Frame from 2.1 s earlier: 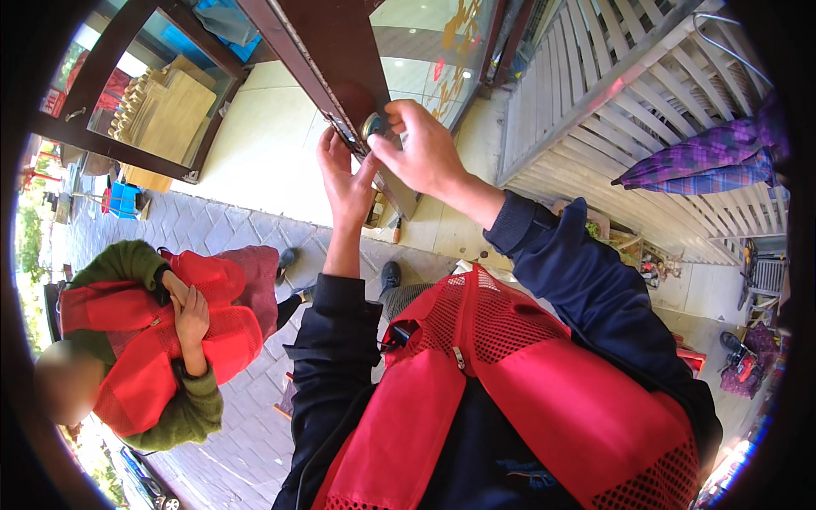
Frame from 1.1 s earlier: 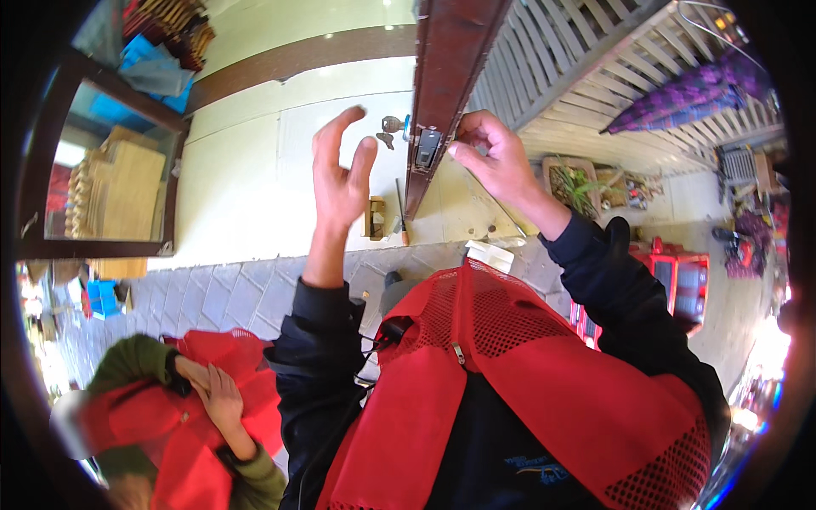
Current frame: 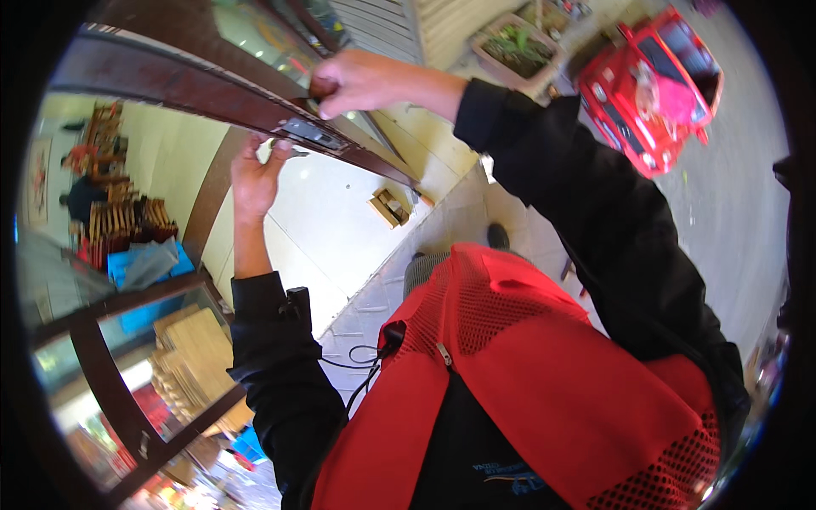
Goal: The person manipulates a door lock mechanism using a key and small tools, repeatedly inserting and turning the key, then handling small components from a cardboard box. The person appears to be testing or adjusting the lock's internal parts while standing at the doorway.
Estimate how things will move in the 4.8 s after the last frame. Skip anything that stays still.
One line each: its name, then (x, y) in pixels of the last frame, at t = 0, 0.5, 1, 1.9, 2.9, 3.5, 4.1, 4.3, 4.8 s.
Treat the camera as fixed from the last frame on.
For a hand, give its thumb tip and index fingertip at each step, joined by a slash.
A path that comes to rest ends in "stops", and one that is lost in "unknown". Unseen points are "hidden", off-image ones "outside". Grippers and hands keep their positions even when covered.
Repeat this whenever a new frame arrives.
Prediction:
brown-framed glass door: (255, 92) (276, 89) (396, 175) stops
left hand: (284, 141)/(276, 127) (274, 134)/(266, 126) (222, 175)/(210, 164) (398, 212)/(398, 211) (398, 201)/(393, 201) (392, 208)/(391, 205) (412, 208)/(410, 205) (442, 236)/(442, 231) (401, 220)/(412, 222)
right hand: (323, 115)/(321, 98) (400, 159)/(400, 149) (457, 241)/(456, 240) (413, 205)/(412, 204) (414, 199)/(415, 197) (436, 197)/(436, 195) (437, 200)/(439, 194) (437, 201)/(438, 196) (415, 229)/(415, 226)

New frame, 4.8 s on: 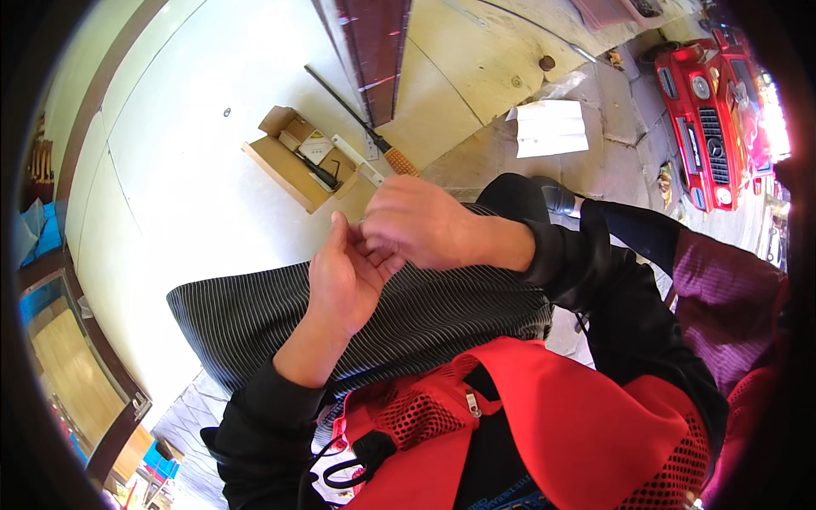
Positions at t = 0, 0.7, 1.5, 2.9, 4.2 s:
left hand: (335, 212)/(368, 224) (304, 174)/(293, 200) (238, 242)/(252, 220) unknown
right hand: (378, 248)/(380, 240) (337, 170)/(338, 170) (343, 261)/(347, 247) unknown

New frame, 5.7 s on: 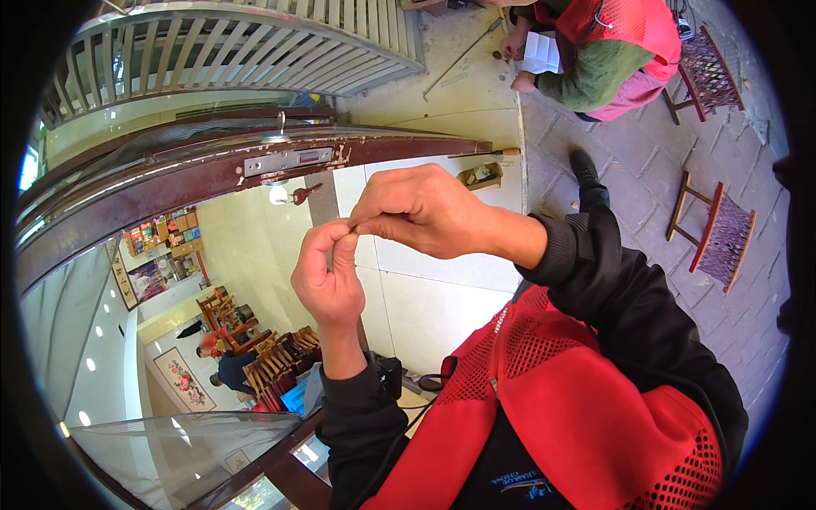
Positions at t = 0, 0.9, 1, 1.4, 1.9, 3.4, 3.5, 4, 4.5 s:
small metal screw: (352, 229) (360, 231) (358, 228) (338, 204) (313, 173) hidden hidden hidden hidden
left hand: (346, 233)/(344, 231) (354, 235)/(354, 228) (351, 232)/(350, 225) (330, 209)/(330, 199) (303, 179)/(318, 177) (279, 192)/(296, 185) (269, 199)/(276, 197) (265, 161)/(229, 179) (269, 162)/(238, 184)
right hand: (371, 232)/(361, 223) (382, 234)/(371, 226) (377, 234)/(370, 225) (353, 215)/(352, 211) (324, 178)/(326, 172) (296, 161)/(305, 159) (296, 162)/(309, 160) (297, 164)/(304, 160) (292, 158)/(295, 165)

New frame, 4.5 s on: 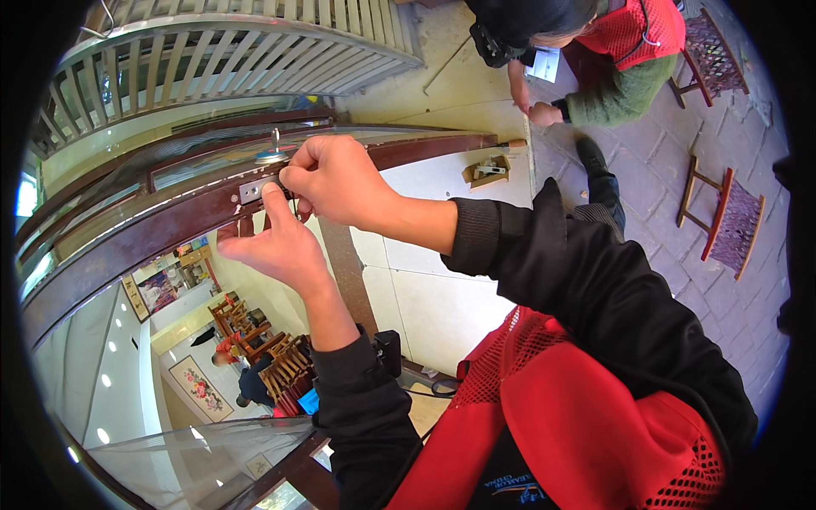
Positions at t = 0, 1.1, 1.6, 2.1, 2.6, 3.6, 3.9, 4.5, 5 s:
brown-framed glass door: (224, 191) (215, 191) (216, 194) (214, 196) (215, 201) (214, 198) (216, 199) (215, 199) (206, 203)
left hand: (267, 183)/(236, 209) (259, 197)/(264, 192) (270, 200)/(251, 215) (279, 231)/(253, 216) (276, 207)/(279, 207) (249, 210)/(245, 222) (248, 210)/(244, 221) (254, 213)/(254, 217) (262, 192)/(257, 183)
right hand: (291, 177)/(296, 183) (299, 200)/(310, 191) (291, 164)/(295, 180) (288, 175)/(305, 159) (289, 165)/(297, 188) (295, 167)/(304, 147) (303, 178)/(306, 166) (282, 180)/(288, 191) (290, 178)/(311, 168)

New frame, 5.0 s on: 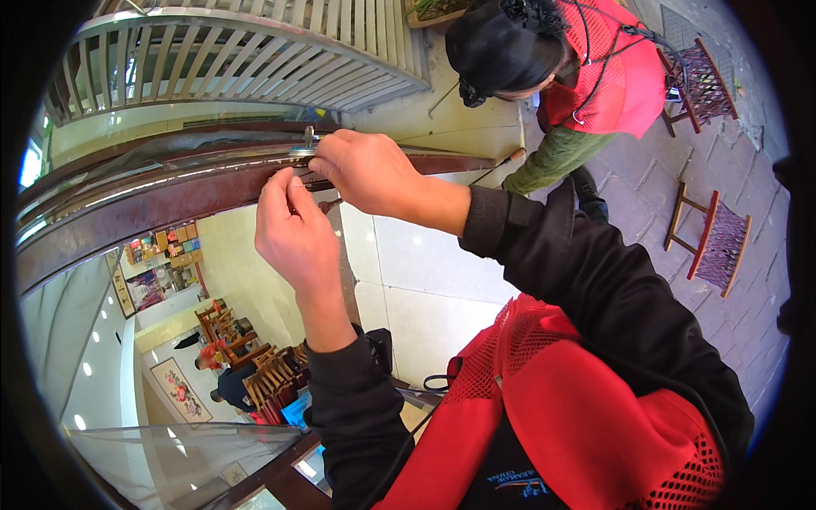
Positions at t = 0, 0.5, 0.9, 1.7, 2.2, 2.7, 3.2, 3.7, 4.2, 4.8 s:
brown-framed glass door: (249, 176) (255, 178) (258, 176) (256, 174) (256, 175) (264, 176) (265, 176) (251, 179) (256, 173) (266, 148)
left hand: (293, 178)/(288, 171) (272, 204)/(259, 202) (271, 207)/(255, 207) (306, 196)/(296, 183) (296, 206)/(285, 201) (300, 210)/(292, 203) (302, 199)/(290, 196) (299, 195)/(293, 195) (300, 195)/(297, 196) (308, 186)/(301, 188)
right hand: (317, 171)/(336, 165) (332, 156)/(344, 159) (325, 178)/(335, 177) (319, 165)/(328, 162) (332, 193)/(335, 186) (317, 142)/(333, 139) (327, 180)/(348, 182) (327, 183)/(331, 170) (326, 198)/(333, 181) (323, 141)/(327, 156)

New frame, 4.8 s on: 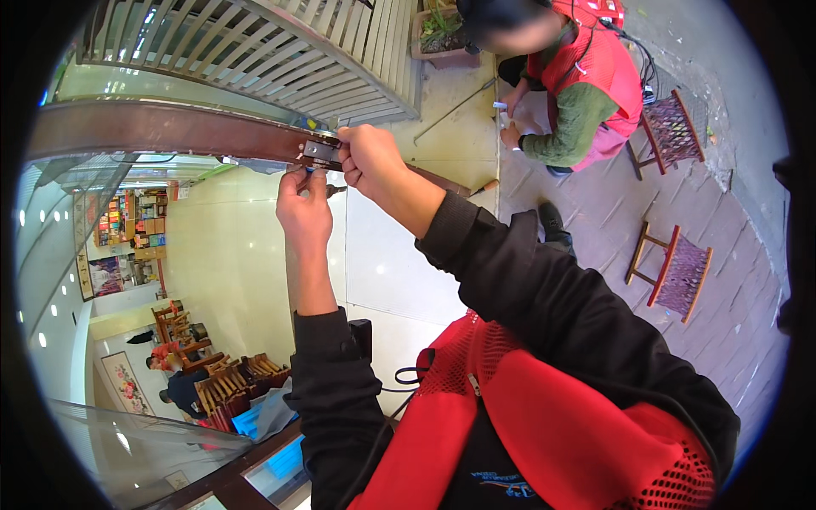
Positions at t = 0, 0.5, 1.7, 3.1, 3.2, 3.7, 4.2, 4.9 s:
brown-framed glass door: (268, 140) (270, 137) (279, 150) (448, 192) stops
left hand: (318, 169)/(308, 172) (318, 170)/(308, 171) (321, 176)/(309, 178) (422, 242)/(420, 242) (432, 242)/(431, 242) (442, 229)/(442, 228) (459, 245)/(457, 246) (457, 229)/(452, 225)
right hand: (341, 131)/(342, 144) (354, 151)/(354, 136) (344, 158)/(348, 151) (493, 224)/(494, 226) (503, 226)/(504, 227) (497, 216)/(498, 216) (458, 215)/(457, 216) (467, 217)/(467, 217)

